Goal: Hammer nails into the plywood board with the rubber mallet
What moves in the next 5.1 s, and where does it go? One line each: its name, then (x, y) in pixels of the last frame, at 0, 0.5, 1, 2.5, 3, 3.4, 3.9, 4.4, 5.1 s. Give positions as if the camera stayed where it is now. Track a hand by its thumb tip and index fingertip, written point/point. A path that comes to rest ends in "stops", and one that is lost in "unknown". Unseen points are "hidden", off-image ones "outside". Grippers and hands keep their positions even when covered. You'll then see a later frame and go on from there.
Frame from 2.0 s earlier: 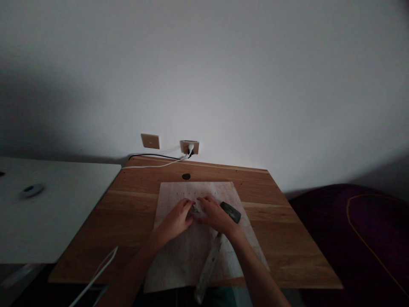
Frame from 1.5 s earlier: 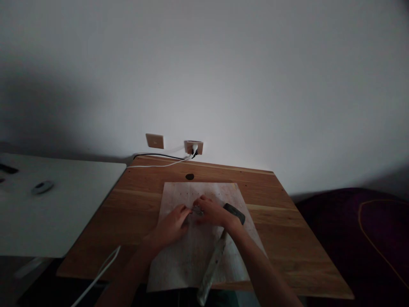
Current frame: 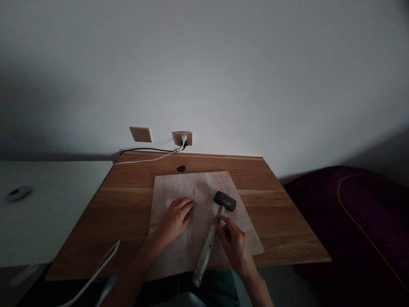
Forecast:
black rubber mallet with wooden handle: (213, 230) (208, 223) (115, 245) (115, 245) (115, 245) (115, 245) (115, 245) (115, 245) (197, 231)
plywood board: (197, 219) (197, 219) (198, 217) (135, 220) (147, 217) (186, 215) (198, 218) stops
left hand: (190, 212)/(197, 206) (173, 231)/(179, 226) (176, 276)/(177, 242) (71, 231)/(69, 226) (89, 230)/(84, 223) (141, 230)/(138, 222) (150, 240)/(149, 227) (144, 251)/(144, 235) (137, 246)/(138, 233)
right hand: (218, 225)/(215, 218) (203, 225)/(202, 218) (248, 236)/(250, 221) (187, 250)/(186, 239) (197, 239)/(193, 232) (240, 237)/(238, 233) (256, 244)/(255, 237) (214, 240)/(211, 229) (226, 212)/(221, 206)

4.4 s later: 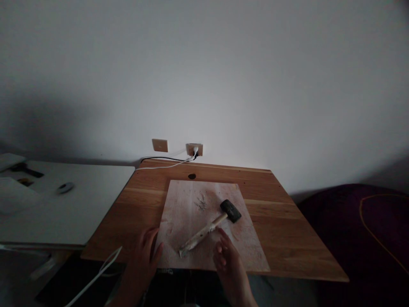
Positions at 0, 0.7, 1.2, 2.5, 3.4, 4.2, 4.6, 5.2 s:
black rubber mallet with wooden handle: (213, 225) (213, 225) (268, 191) (262, 189) (253, 191) (257, 219) (247, 215) (241, 231)
left hand: (159, 242)/(159, 230) (153, 238)/(154, 228) (161, 234)/(163, 226) (163, 235)/(165, 227) (167, 228)/(167, 222) (175, 225)/(176, 221) (184, 211)/(187, 206) (202, 209)/(206, 205)
right hand: (221, 238)/(219, 231) (232, 213)/(228, 207) (258, 201)/(260, 179) (258, 187)/(257, 183) (244, 197)/(246, 202) (256, 224)/(245, 227) (248, 218)/(242, 221) (243, 232)/(235, 233)

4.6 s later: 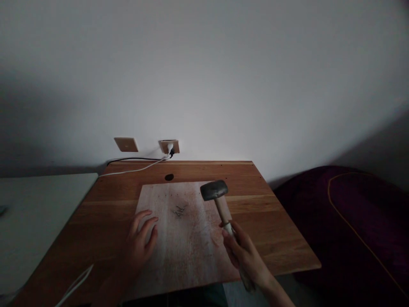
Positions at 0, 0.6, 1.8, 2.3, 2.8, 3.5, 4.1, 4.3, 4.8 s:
black rubber mallet with wooden handle: (226, 222) (220, 240) (230, 245) (207, 246) (208, 247) (210, 247) (243, 229) (243, 214) (207, 222)
plywood board: (183, 233) (183, 231) (166, 237) (161, 239) stops
left hand: (155, 227)/(158, 220) (177, 220)/(183, 214) (163, 223)/(162, 206) (168, 212)/(171, 213) (192, 199)/(196, 194) (192, 197)/(195, 197) (191, 200)/(195, 192) (192, 199)/(194, 190) (193, 202)/(192, 187)
right hand: (225, 231)/(221, 230) (220, 247)/(214, 244) (222, 249)/(218, 243) (205, 259)/(206, 252) (205, 251)/(204, 246) (205, 250)/(205, 245) (230, 235)/(231, 219) (231, 223)/(234, 205) (200, 224)/(204, 218)

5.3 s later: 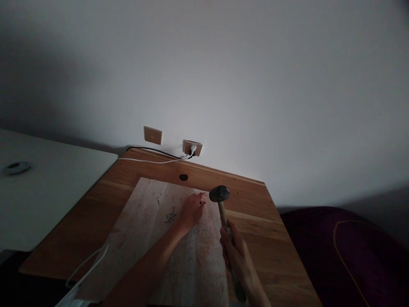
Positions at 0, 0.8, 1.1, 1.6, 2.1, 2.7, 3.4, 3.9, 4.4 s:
black rubber mallet with wooden handle: (226, 229) (223, 235) (229, 228) (224, 231) (222, 227) (227, 230) (230, 234) (224, 241) (223, 242)
left hand: (203, 204)/(208, 198) (201, 204)/(208, 198) (206, 207)/(206, 191) (202, 204)/(207, 196) (207, 208)/(207, 192) (203, 203)/(205, 205) (208, 209)/(206, 193) (184, 209)/(192, 204) (163, 224)/(172, 222)
right hand: (221, 230)/(220, 224) (219, 232)/(220, 228) (223, 227)/(220, 225) (221, 230)/(220, 227) (217, 227)/(216, 221) (225, 231)/(223, 226) (230, 238)/(225, 234) (224, 244)/(221, 238) (224, 245)/(221, 237)

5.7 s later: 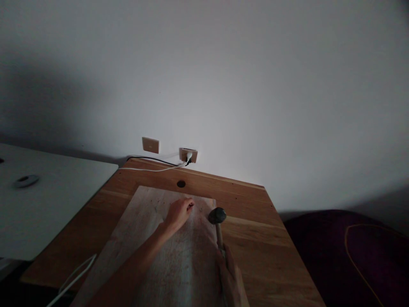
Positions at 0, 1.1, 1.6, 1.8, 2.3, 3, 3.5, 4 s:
black rubber mallet with wooden handle: (220, 247) (221, 245) (220, 244) (221, 246) (219, 236) (217, 240) (211, 228) (215, 237)
left hand: (190, 207)/(194, 207) (193, 208)/(195, 209) (194, 207)/(194, 207) (193, 207)/(195, 209) (193, 208)/(195, 204) (193, 208)/(193, 207) (198, 211)/(192, 195) (192, 207)/(194, 208)
right hand: (220, 249)/(219, 243) (220, 250)/(220, 243) (220, 249)/(220, 244) (221, 250)/(220, 245) (213, 238)/(213, 236) (212, 241)/(215, 239) (207, 229)/(209, 223) (211, 237)/(212, 236)

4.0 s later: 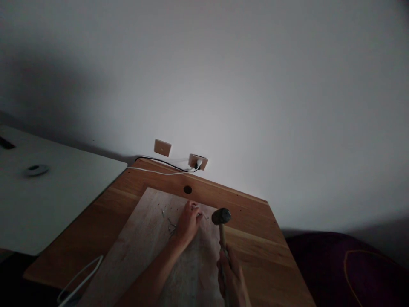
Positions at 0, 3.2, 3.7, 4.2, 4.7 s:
black rubber mallet with wooden handle: (223, 249) hidden (217, 264) (217, 264) (215, 244)
left hand: (199, 215)/(201, 217) (192, 214)/(195, 213) (191, 213)/(195, 210) (192, 213)/(193, 214) (189, 214)/(192, 203)

